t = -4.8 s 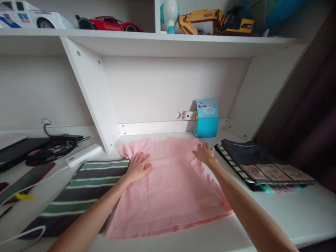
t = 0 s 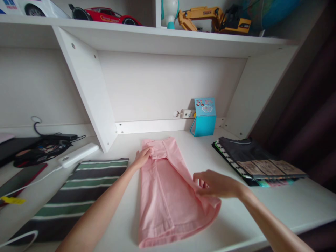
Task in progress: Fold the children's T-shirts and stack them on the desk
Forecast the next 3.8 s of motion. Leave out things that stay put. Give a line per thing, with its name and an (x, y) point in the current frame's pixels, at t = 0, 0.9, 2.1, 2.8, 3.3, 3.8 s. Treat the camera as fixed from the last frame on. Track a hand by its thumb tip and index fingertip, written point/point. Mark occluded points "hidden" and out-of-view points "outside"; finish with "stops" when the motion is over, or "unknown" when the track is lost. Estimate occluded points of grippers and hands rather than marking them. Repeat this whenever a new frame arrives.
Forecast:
pink T-shirt with black lettering: (169, 185) (166, 185) (170, 187) (173, 198) (166, 170) (166, 170)
left hand: (151, 150)/(154, 147) (152, 145)/(153, 142) outside/(171, 206) outside (147, 157)/(145, 158) (145, 157)/(147, 154)
right hand: (198, 191)/(196, 188) (176, 195)/(175, 175) (177, 196)/(175, 175) (219, 229)/(200, 219) (173, 151)/(174, 149) (175, 152)/(177, 151)

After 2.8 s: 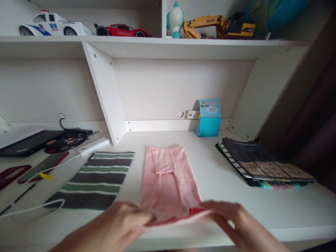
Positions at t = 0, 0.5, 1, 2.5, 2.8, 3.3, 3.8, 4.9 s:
pink T-shirt with black lettering: (169, 182) (167, 163) (167, 164) (192, 170) (184, 166) (183, 166) (209, 160) hidden
left hand: (144, 227)/(152, 235) (150, 152)/(149, 152) (149, 152)/(151, 149) (182, 178)/(186, 168) (176, 170)/(170, 155) (165, 166)/(166, 161) (187, 160)/(185, 147) (161, 153)/(161, 150)
right hand: (207, 210)/(192, 202) (175, 148)/(176, 146) (177, 149)/(179, 148) (185, 175)/(194, 181) (194, 167)/(197, 156) (201, 169)/(203, 168) (221, 156)/(219, 154) unknown

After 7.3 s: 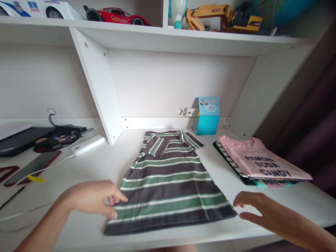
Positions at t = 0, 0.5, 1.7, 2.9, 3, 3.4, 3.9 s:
green and gray striped T-shirt: (171, 178) (165, 180) (168, 173) (171, 177) (169, 176) (169, 177) (180, 176)
right hand: (236, 200)/(232, 200) (183, 167)/(181, 158) (188, 144)/(192, 139) (121, 231)/(121, 210) (109, 239)/(110, 218) (114, 238)/(117, 228) (167, 216)/(158, 207)

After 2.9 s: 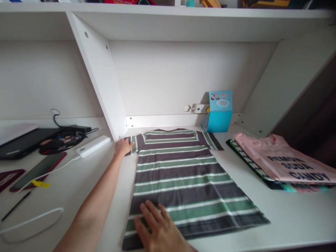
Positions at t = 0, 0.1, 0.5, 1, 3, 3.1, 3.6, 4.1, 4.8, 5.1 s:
green and gray striped T-shirt: (181, 178) (180, 179) (181, 179) (195, 180) (193, 178) (194, 179) (184, 181) (187, 182) (182, 182) (181, 179)
left hand: (135, 143)/(130, 142) (134, 143)/(130, 143) (135, 140)/(131, 138) (164, 123)/(160, 117) (169, 144)/(167, 139) (168, 142)/(167, 139) (161, 138)/(159, 132) (162, 139)/(164, 136) (160, 142)/(161, 137) (166, 143)/(164, 137)
right hand: (134, 244)/(133, 219) outside/(121, 228) outside/(130, 243) (187, 229)/(176, 218) (214, 139)/(216, 138) unknown

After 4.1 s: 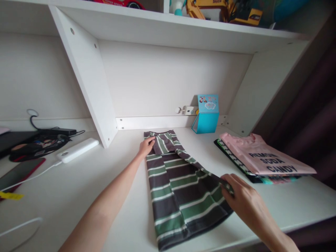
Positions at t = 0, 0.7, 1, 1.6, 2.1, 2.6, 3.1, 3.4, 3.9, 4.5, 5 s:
green and gray striped T-shirt: (178, 182) (173, 182) (173, 179) (173, 181) (176, 186) (178, 196) (175, 162) (170, 166) (169, 163) (168, 165) (168, 165)
left hand: (154, 141)/(156, 138) (152, 144)/(153, 138) (157, 145)/(155, 139) (160, 145)/(153, 138) (172, 176)/(168, 161) outside (155, 148)/(154, 147) (151, 150)/(149, 150) (149, 146)/(146, 147) (167, 152)/(166, 144) (166, 149)/(161, 143)
right hand: (225, 191)/(220, 186) (186, 180)/(181, 165) (173, 147)/(171, 143) (174, 165)/(173, 153) (211, 239)/(198, 203) outside/(211, 235) (185, 141)/(187, 142) (176, 142)/(176, 141) (178, 141)/(179, 140) (164, 149)/(164, 144) (172, 164)/(172, 153)

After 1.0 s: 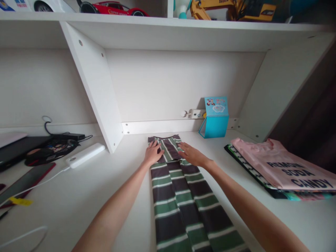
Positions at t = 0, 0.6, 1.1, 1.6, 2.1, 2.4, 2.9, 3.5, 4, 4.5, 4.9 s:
green and gray striped T-shirt: (180, 189) (179, 190) (183, 199) (185, 212) (182, 171) (177, 173) (176, 170) (174, 172) (174, 173) (173, 175) (176, 181)
left hand: (163, 150)/(161, 144) (165, 151)/(159, 143) (179, 187)/(174, 168) outside (160, 155)/(159, 154) (157, 156)/(154, 156) (155, 152)/(151, 153) (173, 158)/(172, 150) (172, 155)/(167, 148) (157, 158)/(154, 151) (160, 157)/(158, 156)
right hand: (180, 154)/(177, 149) (181, 174)/(180, 160) outside/(209, 220) outside (193, 148)/(194, 149) (182, 148)/(183, 146) (184, 147)/(186, 145) (170, 155)/(170, 150) (178, 172)/(178, 160) (198, 175)/(197, 170) (191, 164)/(191, 164)

